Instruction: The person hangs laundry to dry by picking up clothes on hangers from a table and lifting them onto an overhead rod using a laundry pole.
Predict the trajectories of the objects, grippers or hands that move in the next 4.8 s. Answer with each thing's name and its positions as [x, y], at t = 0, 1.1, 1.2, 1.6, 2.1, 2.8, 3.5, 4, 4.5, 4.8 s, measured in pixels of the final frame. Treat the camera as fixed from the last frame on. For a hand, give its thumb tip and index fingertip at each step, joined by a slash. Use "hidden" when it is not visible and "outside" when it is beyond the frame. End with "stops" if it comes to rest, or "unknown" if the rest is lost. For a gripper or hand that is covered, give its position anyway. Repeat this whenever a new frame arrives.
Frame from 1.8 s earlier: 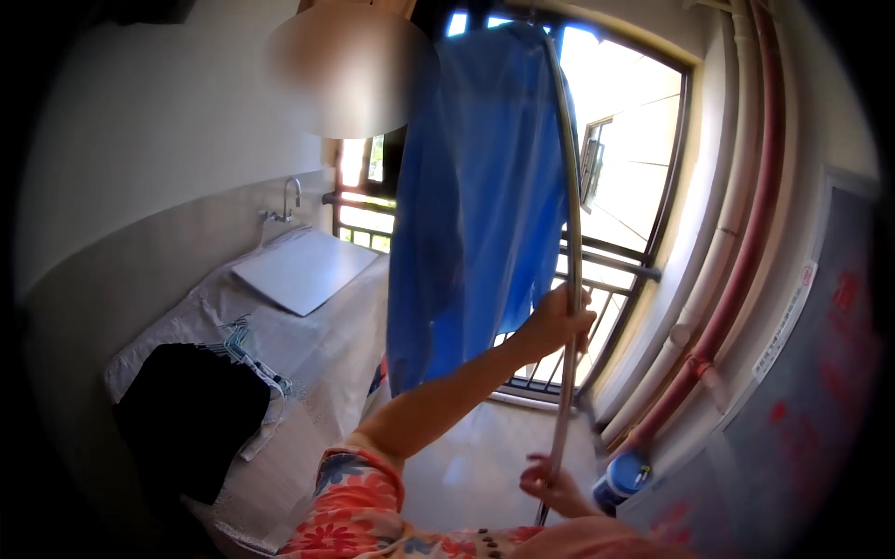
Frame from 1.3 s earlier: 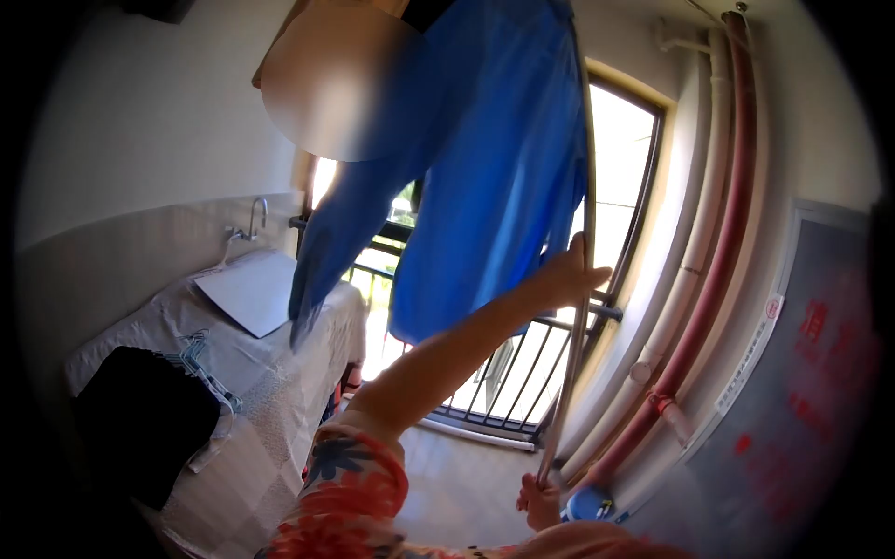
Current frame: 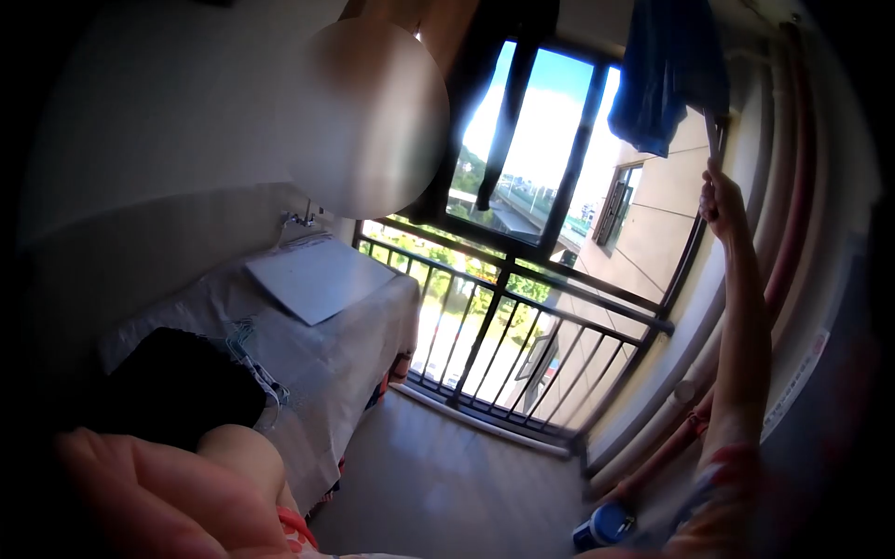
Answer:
metal laundry pole: [713, 133] [677, 395] [687, 397] [693, 404] [686, 405] [598, 408] [509, 438] [535, 409] [530, 417] [523, 413]
black T-shirt on a hanger: [182, 384] [166, 414] [167, 411] [184, 424] [184, 412] hidden [407, 490] [480, 379] [443, 386] [441, 386]
right hand: [712, 157]/[708, 175] [653, 402]/[652, 418] [653, 423]/[650, 439] [650, 456]/[645, 470] [649, 449]/[645, 464] [553, 503]/[561, 512] outside outside outside outside

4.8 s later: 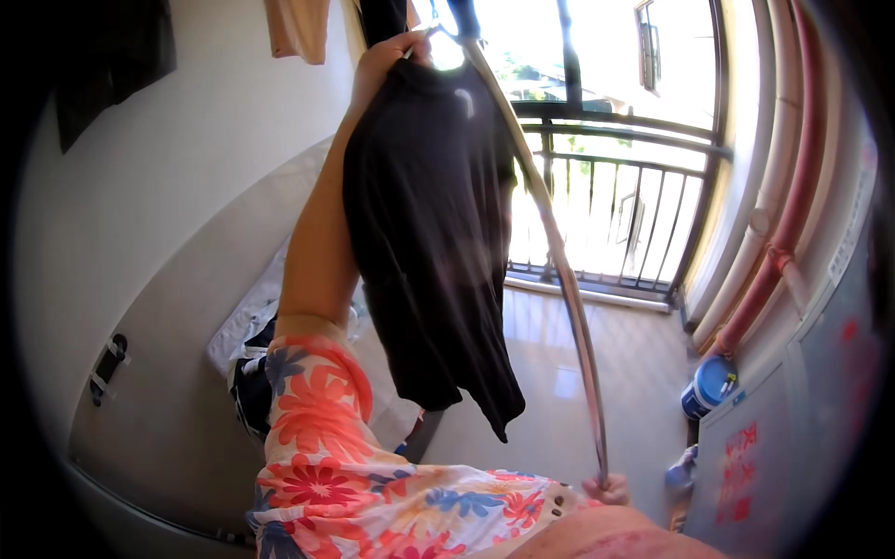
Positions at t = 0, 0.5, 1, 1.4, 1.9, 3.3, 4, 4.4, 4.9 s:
metal laundry pole: [559, 254] [555, 252] [552, 251] [554, 248] [653, 210] [841, 110] hidden hidden hidden
black T-shirt on a hanger: [434, 235] [441, 229] [440, 230] [450, 230] [531, 139] outside hidden outside outside
left hand: [417, 37]/[432, 39] [423, 36]/[437, 39] [425, 35]/[435, 38] [430, 32]/[443, 40] [472, 152]/[478, 112] [845, 203]/[838, 151] [742, 283]/[750, 275] [723, 287]/[731, 282] [710, 301]/[715, 298]
right hand: [586, 483]/[591, 496] [578, 483]/[581, 495] [574, 483]/[581, 496] [570, 482]/[580, 496] [601, 453]/[604, 470] [828, 268]/[825, 290] unknown

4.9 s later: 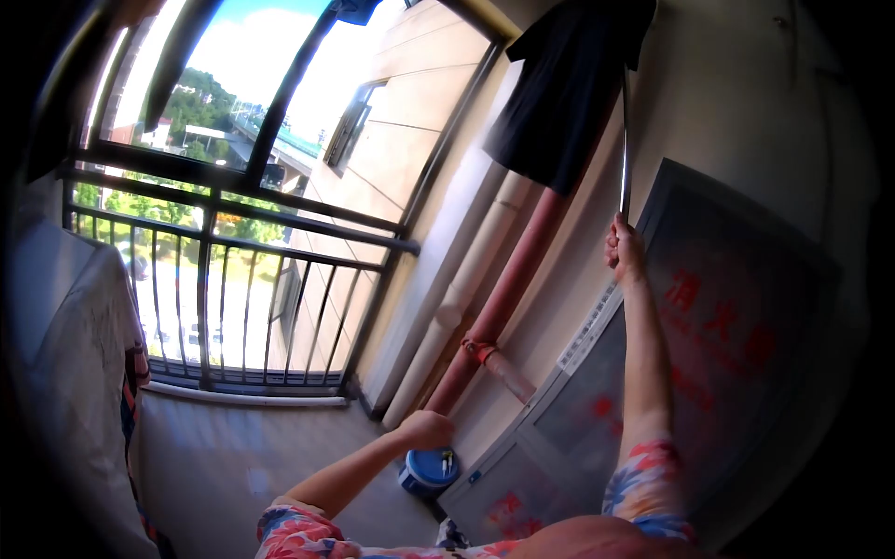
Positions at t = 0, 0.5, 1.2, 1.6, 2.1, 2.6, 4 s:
metal laundry pole: [625, 133] [640, 114] [626, 153] [574, 277] [507, 391] [439, 432] [125, 492]
black T-shirt on a hanger: [566, 91] [586, 61] [568, 88] hidden hidden hidden hidden
left hand: [448, 441]/[451, 435] [420, 444]/[426, 435] [400, 464]/[400, 457] [289, 531]/[289, 523] unknown
right hand: [620, 211]/[616, 229] [638, 139]/[635, 156] [615, 208]/[616, 228] [551, 342]/[549, 343] [477, 433]/[477, 444] [454, 520]/[467, 527] outside/[311, 553]

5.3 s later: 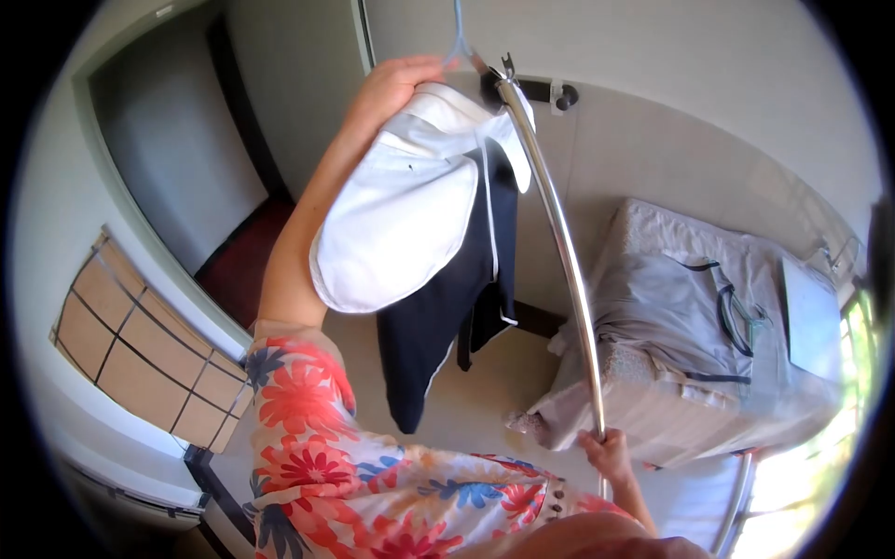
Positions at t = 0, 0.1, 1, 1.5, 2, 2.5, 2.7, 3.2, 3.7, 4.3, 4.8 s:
metal laundry pole: [571, 259] [574, 258] [567, 255] [566, 254] [565, 255] [575, 245] [605, 218] [702, 179] [848, 267] hidden hidden
navy trousers with white pockets on a hanger: [434, 252] [438, 250] [467, 240] [454, 241] [451, 245] [466, 218] [517, 170] [673, 23] [847, 128] hidden hidden
left hand: [436, 65]/[450, 63] [439, 61]/[453, 59] [459, 54]/[473, 50] [449, 60]/[463, 56] [443, 55]/[458, 51] [390, 29]/[400, 17] [345, 254]/[344, 200] [758, 202]/[754, 196] unknown
right hand: [581, 434]/[591, 452] [580, 433]/[590, 451] [569, 426]/[575, 444] [567, 425]/[578, 446] [565, 421]/[577, 441] [565, 409]/[570, 428] [590, 379]/[592, 399] [600, 444]/[603, 436] [700, 478]/[693, 498] [857, 308]/[852, 326] [850, 225]/[846, 240]

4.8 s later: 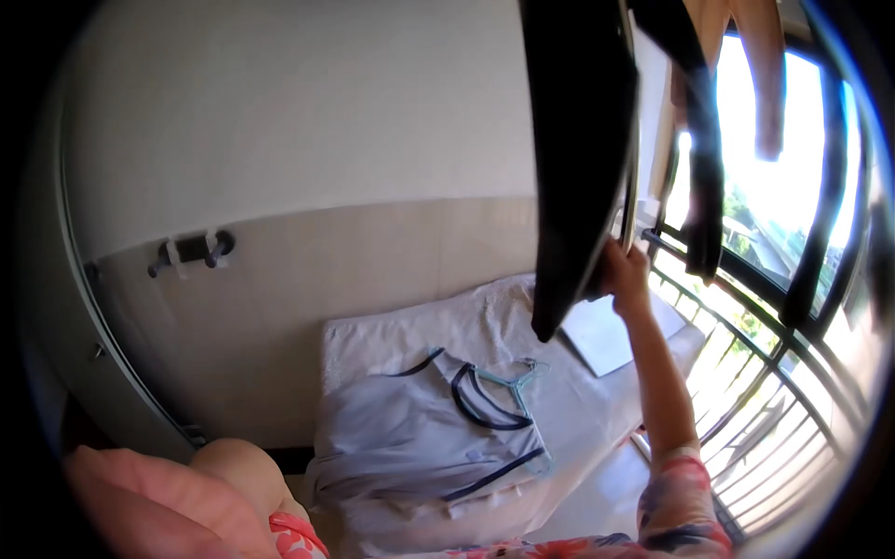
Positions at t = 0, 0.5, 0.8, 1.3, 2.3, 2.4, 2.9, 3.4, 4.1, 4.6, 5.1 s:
metal laundry pole: [632, 140] [641, 54] [611, 66] [608, 68] [650, 1] [645, 0] outside [638, 5] [674, 285] [695, 285] [655, 390]
navy trousers with white pockets on a hanger: [594, 112] [581, 58] [558, 56] [473, 76] [624, 16] [618, 13] outside [601, 7] hidden hidden hidden
gray tank top on a teal hanger: [420, 436] [420, 436] [420, 436] [420, 436] [420, 436] [420, 436] [420, 436] [420, 436] [420, 436] [420, 429] [358, 433]
left hand: [267, 532]/[132, 472] [463, 480]/[385, 444] [473, 480]/[406, 450] [411, 490]/[334, 446] [403, 496]/[351, 456] [398, 502]/[347, 462] [358, 512]/[332, 472] [397, 456]/[365, 405] [487, 383]/[483, 385] [515, 383]/[507, 389] [354, 327]/[368, 332]
right hand: [610, 232]/[612, 253] [624, 113]/[633, 135] [589, 122]/[595, 144] [592, 142]/[598, 161] [645, 43]/[652, 58] [636, 49]/[643, 64] [614, 45]/[621, 58] [622, 64]/[627, 78] [670, 226]/[671, 235] [681, 302]/[684, 315] [616, 465]/[615, 477]

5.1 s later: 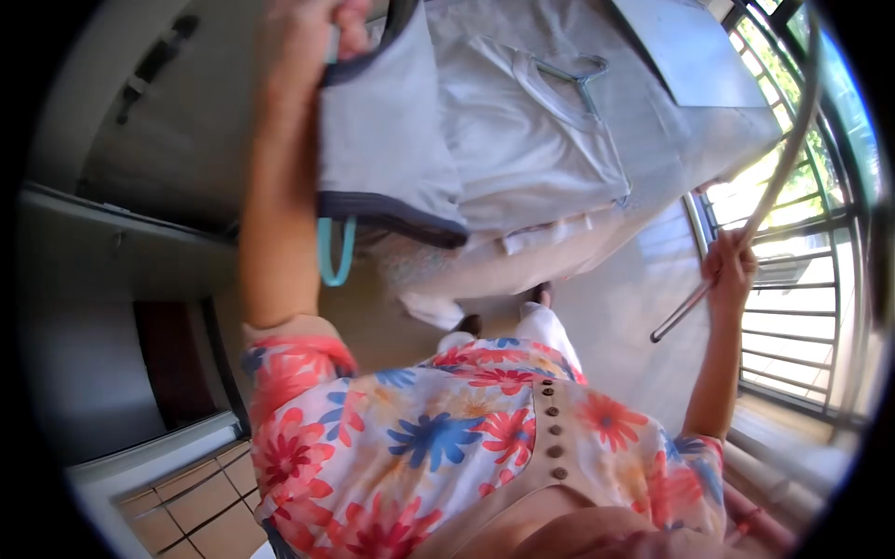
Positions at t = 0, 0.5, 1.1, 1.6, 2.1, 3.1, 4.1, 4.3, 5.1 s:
metal laundry pole: [787, 161] [455, 157] [309, 298] [249, 332] [235, 356] [161, 474] hidden hidden hidden
gray tank top on a teal hanger: [392, 147] [169, 292] [141, 373] [144, 411] [146, 430] hidden hidden hidden hidden
right hand: [727, 231]/[722, 246] [541, 401]/[555, 412] [506, 494]/[518, 501] [460, 503]/[471, 508] [450, 513]/[458, 516] [436, 539]/[441, 541] outside outside unknown

